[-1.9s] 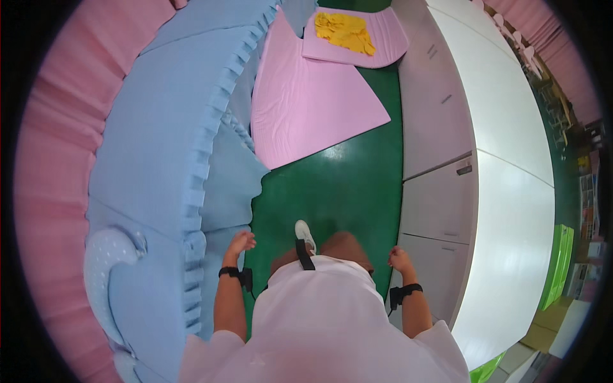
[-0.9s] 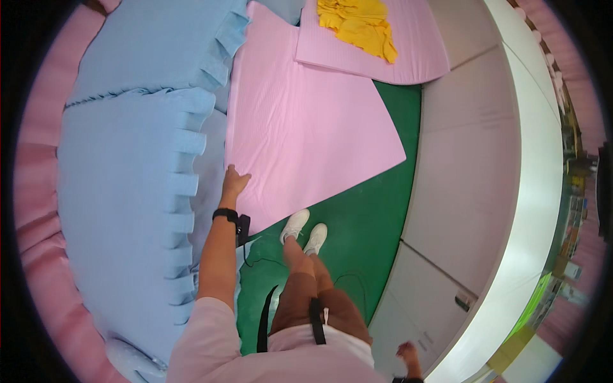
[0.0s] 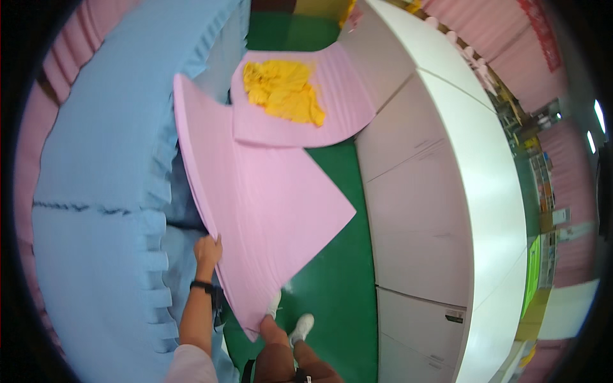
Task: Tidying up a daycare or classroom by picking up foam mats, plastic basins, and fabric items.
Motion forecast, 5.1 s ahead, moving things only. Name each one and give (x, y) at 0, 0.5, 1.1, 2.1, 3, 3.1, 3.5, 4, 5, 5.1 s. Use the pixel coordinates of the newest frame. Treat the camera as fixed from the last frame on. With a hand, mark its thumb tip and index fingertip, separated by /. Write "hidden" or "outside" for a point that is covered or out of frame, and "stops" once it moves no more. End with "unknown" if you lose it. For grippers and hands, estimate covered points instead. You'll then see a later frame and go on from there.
pink foam mat: (261, 196) (290, 223) (372, 269) outside outside outside outside outside outside outside
left hand: (224, 233)/(216, 242) (307, 328)/(285, 329) (503, 362)/(482, 368) unknown

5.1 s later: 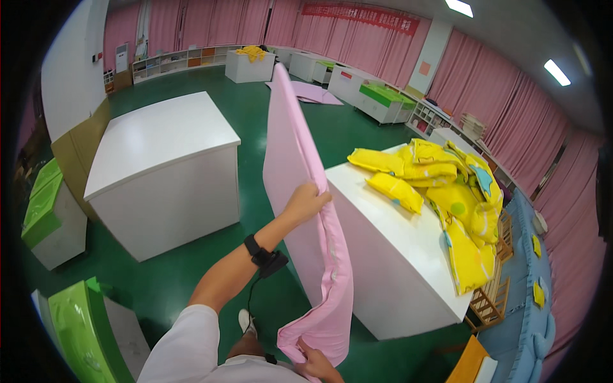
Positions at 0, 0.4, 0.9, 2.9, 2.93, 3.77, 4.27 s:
pink foam mat: (299, 196) (297, 180) (258, 156) (272, 90) (273, 90) (289, 76) (297, 73)
left hand: (330, 191)/(314, 196) (307, 121)/(299, 127) (289, 73)/(286, 78) (286, 50)/(285, 51) (286, 49)/(286, 51) (302, 45)/(302, 46) (311, 45)/(310, 46)
right hand: (294, 362)/(296, 336) (273, 262)/(279, 241) (274, 167)/(267, 157) (322, 83)/(320, 78) (323, 82)/(321, 77) (327, 72)/(325, 68) (329, 69)/(327, 67)

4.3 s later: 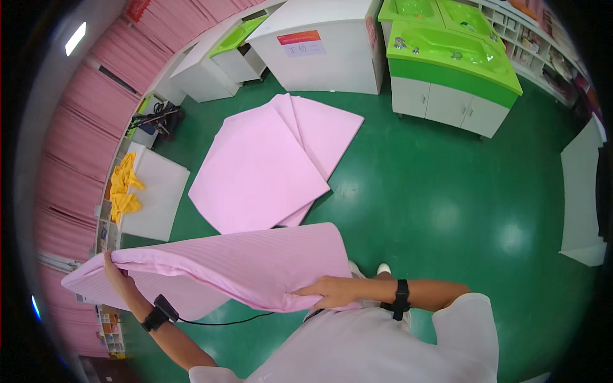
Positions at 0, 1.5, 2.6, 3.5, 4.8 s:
pink foam mat: (220, 268) (240, 166) hidden hidden hidden
left hand: (108, 246)/(112, 246) (369, 200)/(371, 200) (413, 308)/(412, 305) outside unknown
right hand: (316, 302)/(293, 290) (307, 129)/(306, 128) (306, 346)/(308, 349) outside unknown

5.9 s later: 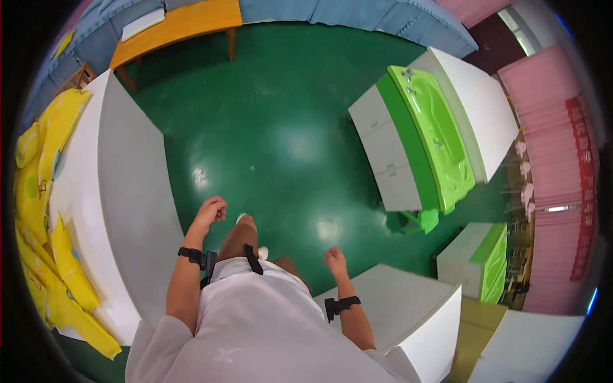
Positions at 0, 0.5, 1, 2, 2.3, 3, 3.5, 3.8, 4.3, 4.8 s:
left hand: (222, 201)/(222, 204) (260, 64)/(260, 66) (308, 11)/(309, 13) (380, 9)/(379, 9) (390, 8)/(389, 9) (425, 21)/(424, 20) (436, 28)/(435, 28) (443, 32)/(443, 32) (446, 40)/(445, 39) (438, 45)/(438, 45)
right hand: (327, 249)/(327, 249) (350, 146)/(349, 142) (368, 67)/(366, 70) (399, 56)/(395, 58) (414, 53)/(412, 56) (426, 53)/(425, 54) (451, 58)/(450, 59) (455, 60)/(455, 61) (459, 66)/(458, 66) (445, 74)/(445, 74)

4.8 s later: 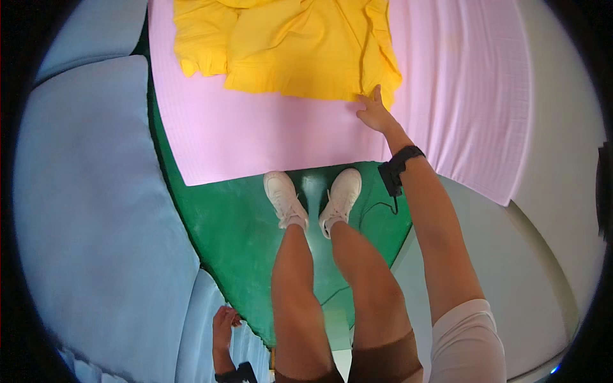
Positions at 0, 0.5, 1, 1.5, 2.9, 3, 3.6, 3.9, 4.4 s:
yellow cloth: (287, 43) outside hidden hidden outside outside outside outside outside
left hand: (233, 308)/(236, 310) (220, 324)/(223, 327) outside unknown
right hand: (364, 108)/(360, 93) (383, 172)/(388, 146) unknown

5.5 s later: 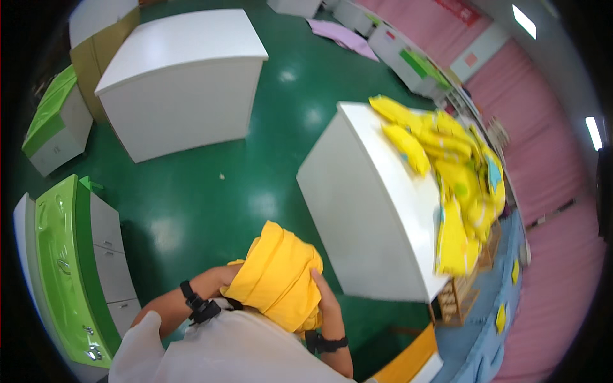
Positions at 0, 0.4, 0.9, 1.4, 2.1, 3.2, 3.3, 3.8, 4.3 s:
yellow cloth: (276, 278) (274, 158) (312, 80) (308, 43) (343, 36) (338, 14) (336, 13) (323, 1) outside
left hand: (262, 279)/(273, 267) (254, 132)/(267, 141) (298, 58)/(308, 66) (300, 29)/(304, 32) (343, 30)/(344, 34) (327, 15)/(327, 15) (324, 16)/(324, 16) outside outside
right hand: (311, 269)/(301, 264) (303, 154)/(295, 158) (334, 92)/(326, 94) (331, 62)/(329, 66) (349, 41)/(346, 43) (349, 13)/(347, 16) (348, 11)/(346, 14) (329, 2)/(328, 4) outside

